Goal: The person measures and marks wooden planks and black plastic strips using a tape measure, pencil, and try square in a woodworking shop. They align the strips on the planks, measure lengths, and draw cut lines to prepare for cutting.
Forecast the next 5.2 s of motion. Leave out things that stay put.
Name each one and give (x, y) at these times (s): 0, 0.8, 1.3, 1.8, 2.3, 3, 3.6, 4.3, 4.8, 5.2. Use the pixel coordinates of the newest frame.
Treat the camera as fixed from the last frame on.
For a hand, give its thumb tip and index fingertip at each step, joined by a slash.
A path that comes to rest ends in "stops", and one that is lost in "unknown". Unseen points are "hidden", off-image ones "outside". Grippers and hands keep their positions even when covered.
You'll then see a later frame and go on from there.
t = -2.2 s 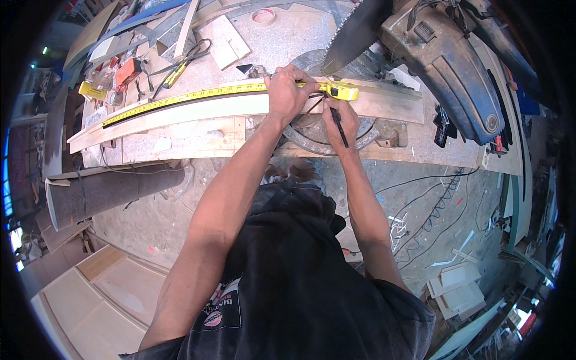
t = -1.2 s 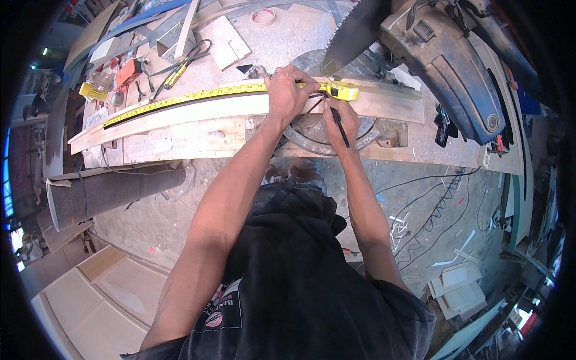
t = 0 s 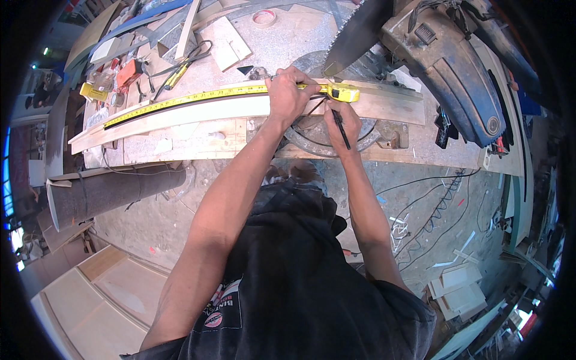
yellow tape measure: (344, 93) (343, 93) (343, 93) (345, 93) (349, 93) (395, 133) (199, 134) (120, 89) (158, 94) (154, 88)
black pencil: (341, 129) (341, 129) (340, 129) (363, 122) (364, 110) (406, 155) (202, 158) (336, 14) (354, 39) (333, 15)
steel try square with dark handle: (336, 13) (336, 13) (336, 13) (336, 13) (336, 13) (336, 13) (336, 13) (333, 3) (350, 15) (326, 4)
left hand: (319, 89)/(312, 86) (317, 88)/(313, 83) (317, 88)/(312, 84) (318, 89)/(313, 87) (320, 85)/(318, 85) (307, 113)/(298, 111) (151, 134)/(161, 115) (125, 86)/(128, 75) (161, 104)/(162, 90) (145, 86)/(143, 75)
right hand: (326, 106)/(330, 103) (326, 108)/(330, 104) (327, 108)/(330, 104) (351, 106)/(365, 96) (340, 97)/(353, 84) (388, 134)/(402, 125) (189, 147)/(196, 117) (330, 8)/(341, 12) (355, 35)/(362, 36) (322, 12)/(318, 14)

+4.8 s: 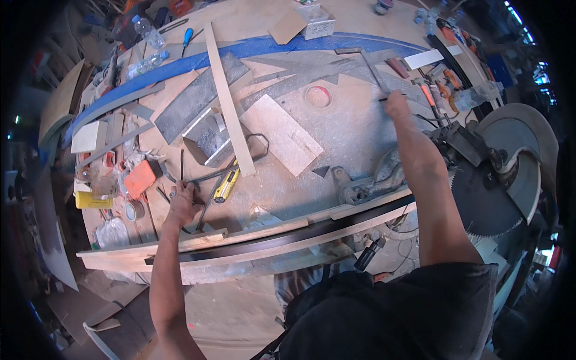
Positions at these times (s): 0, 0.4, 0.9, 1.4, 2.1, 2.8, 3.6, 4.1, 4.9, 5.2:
black pencil: (384, 99) (390, 94) (385, 142) (391, 275) (451, 299) (432, 288) (436, 291) (436, 290) (430, 289) (413, 283)
steel try square with dark handle: (371, 68) (371, 73) (353, 115) (289, 215) (417, 281) (439, 271) (447, 274) (448, 272) (440, 249) (416, 234)
long black plastic strip: (293, 237) (293, 237) (293, 237) (293, 237) (293, 237) (293, 237) (302, 215) (313, 234) (316, 243) (313, 248)
left hand: (200, 210)/(195, 192) (187, 203)/(177, 188) (178, 269)/(164, 253) (250, 270)/(181, 248) (414, 286)/(412, 283) (422, 281)/(434, 270) (376, 198)/(380, 188) (389, 217)/(386, 203) (391, 228)/(388, 217) (389, 237)/(385, 228)
right hand: (386, 96)/(390, 94) (378, 89)/(373, 91) (373, 141)/(368, 146) (364, 270)/(346, 257) (445, 290)/(444, 284) (436, 278)/(429, 274) (442, 280)/(436, 276) (441, 279)/(436, 274) (430, 279)/(430, 267) (407, 277)/(404, 271)

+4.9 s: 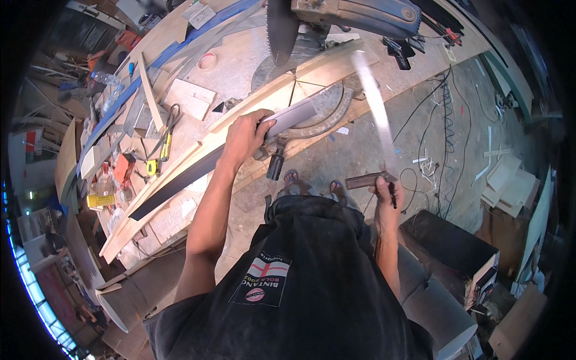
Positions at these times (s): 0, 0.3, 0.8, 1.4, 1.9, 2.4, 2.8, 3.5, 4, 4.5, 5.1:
black pencil: (392, 194) (355, 188) (347, 207) (323, 195) (320, 192) (319, 195) (320, 194) (319, 194) (319, 193) (355, 210) (347, 200)
steel try square with dark handle: (385, 139) (331, 127) (321, 148) (308, 140) (317, 142) (316, 142) (319, 144) (318, 141) stops
long black plastic strip: (214, 160) (217, 167) (220, 178) (290, 172) (303, 168) (298, 172) (296, 174) (325, 171) (325, 171) (324, 170) (322, 164)
left hand: (273, 123)/(270, 116) (279, 133)/(276, 129) (290, 154)/(282, 149) (298, 173)/(302, 171) (306, 201)/(315, 172) (293, 193)/(316, 160) (295, 191)/(324, 169) stops
right hand: (379, 178)/(382, 167) (337, 178)/(335, 175) (332, 193)/(330, 189) (312, 180)/(321, 179) (312, 177)/(320, 178) (311, 181)/(311, 184) (314, 179)/(308, 180) (314, 180)/(308, 182) (314, 180)/(308, 179) (355, 198)/(353, 187) (337, 185)/(337, 179)

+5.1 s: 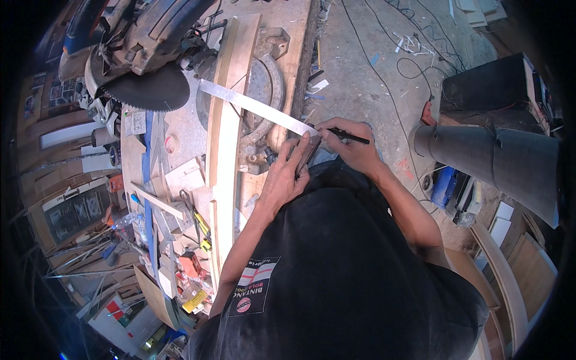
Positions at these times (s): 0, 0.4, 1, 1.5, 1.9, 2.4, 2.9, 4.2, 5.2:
black pencil: (347, 136) (345, 135) (343, 138) (342, 134) (341, 134) (342, 136) (353, 133) (361, 123) (391, 127)
steel try square with dark handle: (274, 115) (272, 115) (272, 115) (271, 114) (270, 114) (269, 113) (271, 114) (303, 105) (330, 88)
long black plastic strip: (311, 128) (309, 127) (310, 128) (309, 126) (308, 126) (308, 126) (313, 128) (276, 197) (254, 206)
left hand: (302, 169)/(308, 134) (302, 169)/(307, 134) (302, 170)/(307, 135) (302, 169)/(307, 134) (301, 168)/(305, 134) (299, 169)/(305, 134) (299, 170)/(305, 134) (295, 158)/(293, 153) (279, 136)/(289, 140)
right hand: (325, 134)/(321, 129) (324, 133)/(319, 129) (325, 138)/(322, 132) (322, 133)/(320, 130) (323, 133)/(319, 128) (323, 135)/(318, 130) (332, 131)/(330, 130) (338, 127)/(344, 133) (374, 123)/(372, 130)

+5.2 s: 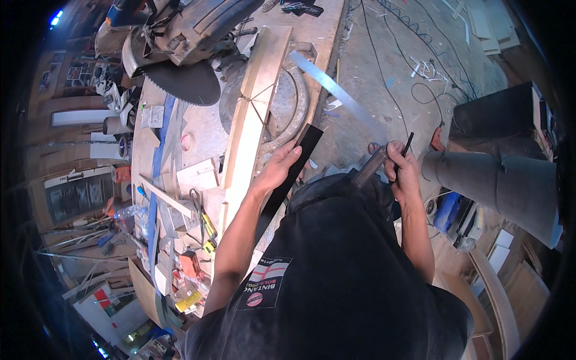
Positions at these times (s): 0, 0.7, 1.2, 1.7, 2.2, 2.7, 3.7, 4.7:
black pencil: (406, 148) (361, 137) (306, 110) (293, 108) (286, 109) (279, 112) (274, 113) (268, 114)
steel try square with dark handle: (353, 106) (296, 134) (257, 117) (249, 116) (245, 118) (247, 117) (246, 116) (243, 120)
long black plastic strip: (268, 211) (263, 199) (237, 219) (235, 218) (237, 204) (233, 204) (234, 204) (231, 209)
left hand: (301, 146)/(309, 152) (285, 142)/(285, 137) (268, 136)/(259, 127) (263, 135)/(255, 131) (259, 132)/(252, 131) (264, 140)/(249, 126) (265, 138)/(248, 124) (259, 148)/(241, 136)
right hand: (390, 143)/(388, 149) (340, 146)/(345, 152) (287, 124)/(294, 127) (275, 120)/(282, 120) (267, 120)/(274, 120) (260, 121)/(268, 121) (257, 122)/(257, 122) (252, 126)/(254, 126)

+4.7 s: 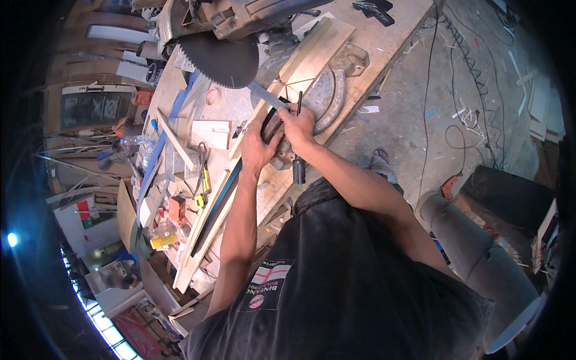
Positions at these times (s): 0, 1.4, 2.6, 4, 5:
black pencil: (299, 103) (294, 106) (299, 105) (314, 95) (296, 94)
left hand: (277, 133)/(265, 114) (251, 144)/(249, 131) (277, 130)/(272, 106) stops
right hand: (279, 109)/(281, 109) (273, 113)/(274, 114) (278, 109)/(279, 108) (303, 90)/(294, 97) (281, 95)/(286, 95)

